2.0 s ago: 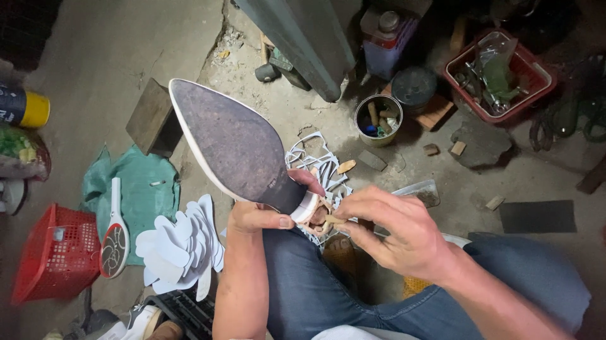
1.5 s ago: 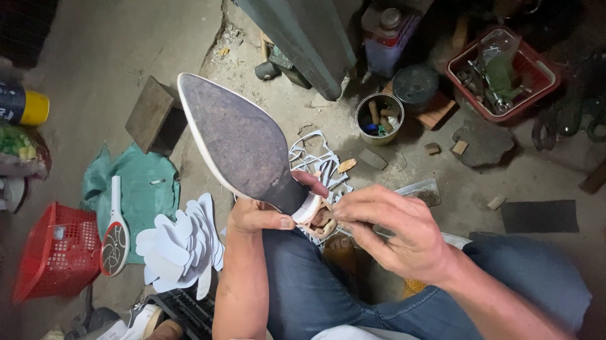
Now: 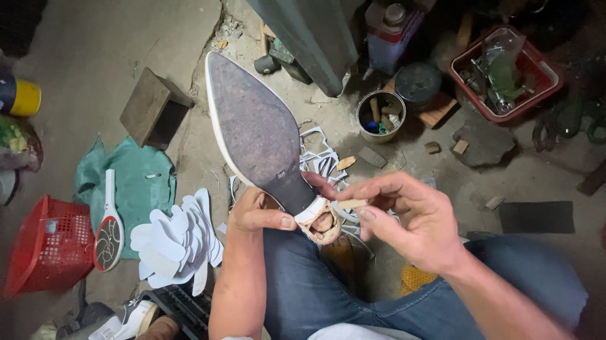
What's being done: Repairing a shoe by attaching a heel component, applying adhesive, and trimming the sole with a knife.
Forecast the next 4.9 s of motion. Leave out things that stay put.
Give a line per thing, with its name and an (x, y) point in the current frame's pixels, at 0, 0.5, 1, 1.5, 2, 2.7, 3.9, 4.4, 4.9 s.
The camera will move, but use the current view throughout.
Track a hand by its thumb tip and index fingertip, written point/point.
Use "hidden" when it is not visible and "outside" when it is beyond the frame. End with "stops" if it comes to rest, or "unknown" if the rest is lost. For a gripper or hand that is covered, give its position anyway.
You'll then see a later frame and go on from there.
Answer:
white pointed high-heel shoe: (262, 142) (255, 159) (213, 145) (248, 197) (256, 197) (259, 194) (304, 167) (300, 174) (300, 174)
small wooden wedge: (350, 204) (345, 219) (382, 160) (360, 194) (347, 195) (350, 197) hidden hidden hidden
steel cleaver: (422, 190) (422, 190) (422, 190) (422, 190) (422, 190) (422, 190) (422, 190) (433, 199) (424, 183)
left hand: (288, 230)/(318, 183) (288, 235)/(318, 193) (301, 202)/(299, 154) (322, 192)/(318, 158) (333, 188)/(323, 157) (334, 193)/(322, 160) (336, 186)/(332, 182) (376, 222)/(376, 206) (376, 207)/(368, 198)
right hand: (366, 218)/(363, 198) (356, 232)/(350, 209) (388, 167)/(389, 144) (369, 207)/(372, 187) (359, 198)/(348, 190) (359, 200)/(352, 192) (570, 168)/(568, 164) (584, 254)/(589, 238) (489, 189)/(492, 186)

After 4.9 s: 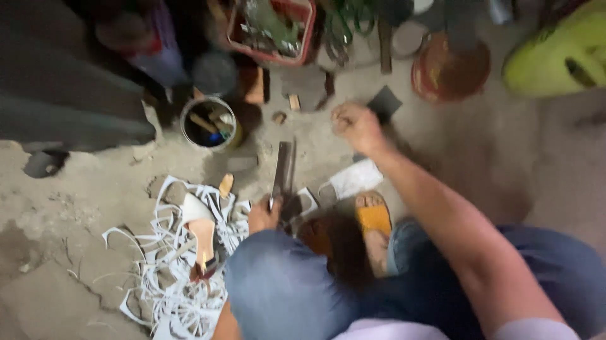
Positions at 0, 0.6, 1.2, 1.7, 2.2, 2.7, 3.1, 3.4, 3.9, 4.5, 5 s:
small wooden wedge: hidden (313, 94) (309, 98) (310, 98) (311, 96) (311, 97) (311, 97) (313, 96) (310, 98) (324, 100) (298, 164)
steel cleaver: (281, 172) (268, 94) (310, 35) (316, 39) (317, 52) (314, 57) (316, 65) (314, 67) (312, 73) (285, 99) (279, 151)
left hand: (280, 199)/(269, 197) (262, 158)/(262, 166) (301, 104)/(299, 107) (303, 100)/(301, 104) (305, 113)/(302, 109) (304, 111)/(301, 98) (305, 112)/(301, 108) (305, 112)/(300, 110) (302, 118)/(297, 110) (279, 130)/(275, 117) (286, 173)/(284, 167)
right hand: (334, 123)/(334, 119) (309, 95)/(310, 91) (310, 100)/(310, 93) (310, 100)/(311, 94) (312, 98)/(312, 96) (313, 97)/(313, 94) (313, 94)/(315, 95) (312, 95)/(313, 94) (310, 101)/(313, 96) (317, 105)/(317, 97) (302, 163)/(300, 157)

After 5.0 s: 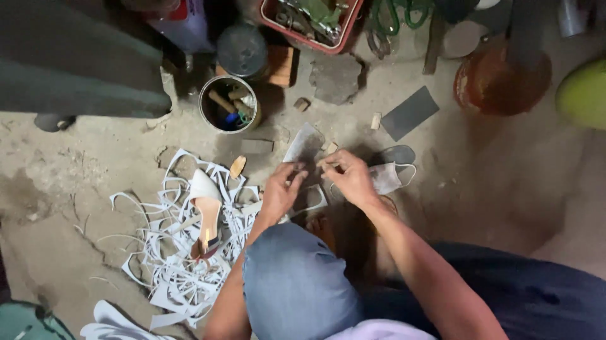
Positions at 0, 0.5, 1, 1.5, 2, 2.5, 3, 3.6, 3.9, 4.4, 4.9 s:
white pointed high-heel shoe: (205, 210) (205, 210) (205, 210) (200, 211) (145, 233) (99, 338) outside outside outside (183, 334) (207, 324)
small wooden wedge: (320, 168) (294, 195) (292, 192) (282, 194) (268, 195) (222, 285) (223, 292) (231, 284) (235, 279) (248, 271) (258, 267)
steel cleaver: (302, 149) (296, 163) stops
left hand: (307, 175)/(305, 168) (293, 203)/(296, 199) (285, 192)/(291, 189) (223, 231)/(191, 223) (194, 246)/(168, 228) (195, 301)/(146, 280) (212, 303)/(163, 289) (216, 305)/(166, 289) (218, 296)/(170, 286) (236, 283)/(193, 290) (244, 287)/(210, 293)
right hand: (324, 168)/(323, 161) (299, 199)/(299, 194) (296, 194)/(296, 191) (321, 180)/(322, 175) (273, 198)/(272, 183) (247, 285)/(235, 276) (252, 295)/(231, 296) (251, 285)/(243, 282) (252, 279)/(245, 270) (265, 276)/(259, 263) (272, 269)/(271, 265)

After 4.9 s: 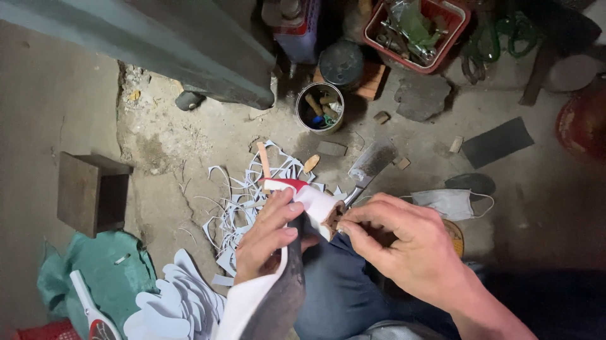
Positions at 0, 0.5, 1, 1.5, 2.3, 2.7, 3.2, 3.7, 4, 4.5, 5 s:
white pointed high-heel shoe: (276, 269) (261, 271) (255, 271) (239, 270) (245, 263) (244, 219) (247, 207) (247, 207) (261, 194) outside outside
steel cleaver: (369, 166) (369, 166) (369, 166) (369, 166) (369, 166) (369, 166) (369, 166) (369, 166) (369, 166) (377, 171) (384, 193)
left hand: (317, 244)/(294, 234) (311, 239)/(285, 224) (319, 239)/(289, 213) (321, 239)/(283, 217) (324, 244)/(298, 214) (321, 231)/(295, 193) (322, 235)/(297, 191) (321, 234)/(295, 192) (329, 233)/(310, 185) (350, 198)/(347, 191) (403, 132)/(403, 127)
right hand: (349, 230)/(350, 225) (342, 232)/(340, 217) (345, 230)/(338, 214) (352, 233)/(331, 168) (343, 239)/(321, 196) (340, 239)/(340, 163) (338, 225)/(325, 202) (335, 225)/(325, 203) (340, 234)/(337, 176) outside outside

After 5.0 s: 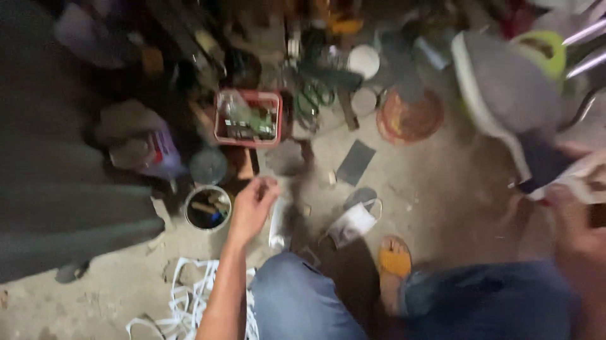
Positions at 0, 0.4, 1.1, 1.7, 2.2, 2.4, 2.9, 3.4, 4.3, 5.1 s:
white pointed high-heel shoe: (516, 113) (357, 133) (270, 199) (269, 185) (279, 187) (283, 172) (321, 155) (382, 189) (408, 182) (408, 181)
cobbler's pliers with red handle: hidden hidden hidden hidden outside hidden (298, 236) (344, 271) (387, 298) (413, 278)
left hand: (276, 192)/(276, 188) (272, 279)/(275, 259) outside outside outside outside (302, 267)/(303, 259) (333, 313)/(322, 269) (386, 326)/(397, 307) (401, 304)/(415, 280)
right hand: (559, 192)/(565, 150) (398, 192)/(420, 147) (296, 221)/(299, 186) (305, 219)/(307, 185) (300, 226)/(309, 187) (309, 216)/(312, 181) (349, 216)/(368, 186) (396, 245)/(424, 227) (415, 240)/(452, 219) (417, 236)/(450, 215)

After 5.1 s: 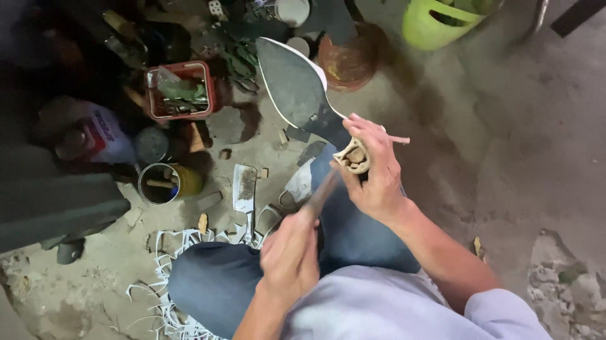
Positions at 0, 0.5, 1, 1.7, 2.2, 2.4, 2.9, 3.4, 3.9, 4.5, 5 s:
white pointed high-heel shoe: (308, 102) (306, 95) (313, 94) (275, 113) (212, 129) (211, 143) (206, 118) (238, 148) (263, 177) (230, 151) (234, 147)
cobbler's pliers with red handle: (319, 200) (315, 183) (297, 180) (265, 214) (295, 223) (297, 222) (292, 216) (242, 212) (251, 174) (189, 168) (184, 165)
left hand: (310, 227)/(317, 202) (308, 223)/(307, 192) (293, 216)/(286, 186) (280, 231)/(276, 236) (291, 248)/(300, 254) (289, 248)/(300, 255) (284, 240)/(284, 255) (243, 230)/(246, 227) (265, 203)/(247, 212) (226, 173)/(216, 194) (228, 171)/(220, 191)
right hand: (331, 159)/(351, 130) (334, 159)/(352, 130) (336, 157)/(360, 123) (310, 165)/(318, 143) (278, 169)/(285, 146) (275, 178)/(280, 151) (274, 173)/(276, 136) (281, 167)/(262, 126) (279, 200)/(243, 132) (276, 124)/(277, 83) (262, 124)/(240, 130)

